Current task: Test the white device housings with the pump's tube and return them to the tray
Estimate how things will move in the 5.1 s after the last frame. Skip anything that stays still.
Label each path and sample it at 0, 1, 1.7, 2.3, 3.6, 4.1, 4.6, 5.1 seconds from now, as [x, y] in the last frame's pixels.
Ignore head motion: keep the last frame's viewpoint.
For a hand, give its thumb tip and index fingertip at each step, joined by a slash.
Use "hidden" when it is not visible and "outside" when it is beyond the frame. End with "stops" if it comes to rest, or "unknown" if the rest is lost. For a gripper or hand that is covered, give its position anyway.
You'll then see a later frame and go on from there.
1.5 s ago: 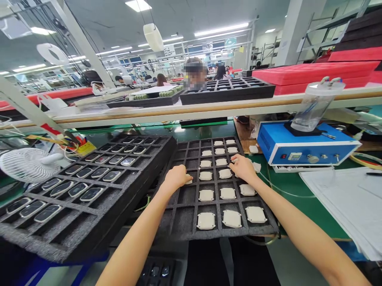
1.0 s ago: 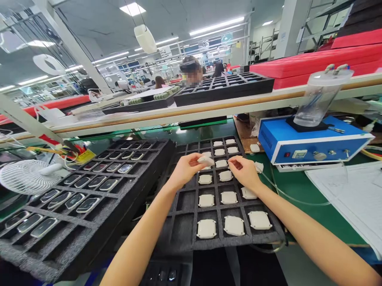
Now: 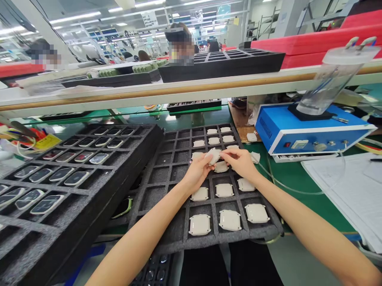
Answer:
white device housing: [213, 156] [214, 161] [216, 164] [211, 159] [188, 144] [213, 155] [213, 160] [213, 162]
clear pump tube: [309, 193] [310, 192] [308, 192] [307, 194] [299, 163] [295, 177] [299, 177] [301, 177]
left hand: [215, 154]/[219, 154] [216, 165]/[217, 164] [218, 168]/[218, 166] [211, 159]/[208, 161] [189, 144]/[192, 142] [212, 162]/[212, 155] [214, 164]/[214, 162] [215, 165]/[215, 162]
right hand: [222, 155]/[219, 155] [222, 160]/[218, 160] [225, 164]/[220, 165] [227, 154]/[223, 155] [227, 159]/[226, 159] [228, 157]/[225, 157] [223, 154]/[217, 153] [220, 160]/[215, 159]

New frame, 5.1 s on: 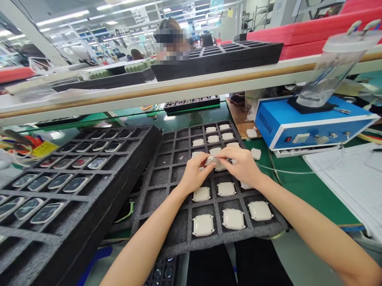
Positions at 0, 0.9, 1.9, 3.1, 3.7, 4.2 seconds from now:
white device housing: [213, 161] [214, 159] [203, 155] [208, 162] [199, 155] [215, 160]
clear pump tube: [304, 173] [308, 176] [311, 156] [302, 163] stops
left hand: [215, 164]/[216, 161] [216, 161]/[214, 158] [207, 155]/[210, 154] [205, 151]/[213, 154] [207, 153]/[209, 153] [216, 160]/[219, 152]
right hand: [220, 159]/[215, 159] [229, 170]/[217, 161] [238, 140]/[231, 143] [238, 158]/[238, 157] stops

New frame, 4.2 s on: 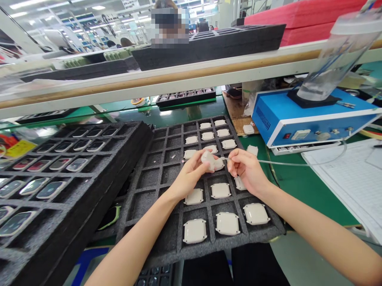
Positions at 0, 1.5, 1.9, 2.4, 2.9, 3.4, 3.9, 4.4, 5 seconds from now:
white device housing: [208, 160] [215, 165] stops
clear pump tube: [304, 164] [288, 162] [294, 160] [295, 159] [293, 159] stops
left hand: [209, 161]/[213, 151] [221, 176]/[221, 159] stops

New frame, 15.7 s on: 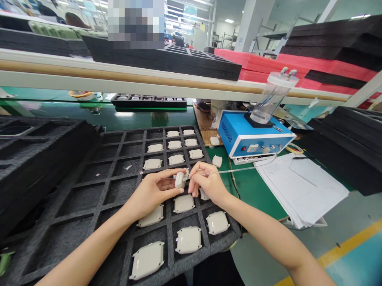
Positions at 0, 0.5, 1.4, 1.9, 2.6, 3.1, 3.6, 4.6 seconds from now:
white device housing: [180, 180] [180, 180] [179, 180] [180, 180] [175, 178] [174, 177] [180, 176] [109, 198]
clear pump tube: [245, 168] [245, 168] [246, 168] [246, 168] [251, 195] [254, 195] [253, 196] [258, 194]
left hand: [185, 189]/[187, 170] [186, 189]/[188, 170] [186, 189]/[188, 171] [186, 189]/[188, 171] [180, 181]/[185, 178] [179, 180]/[182, 176] [184, 183]/[184, 177] [176, 182]/[178, 178]
right hand: [193, 179]/[192, 177] [193, 178]/[192, 177] [193, 179]/[192, 177] [193, 178]/[192, 176] [187, 174]/[182, 175] [186, 176]/[182, 178] [191, 175]/[185, 175] [194, 167]/[192, 168]

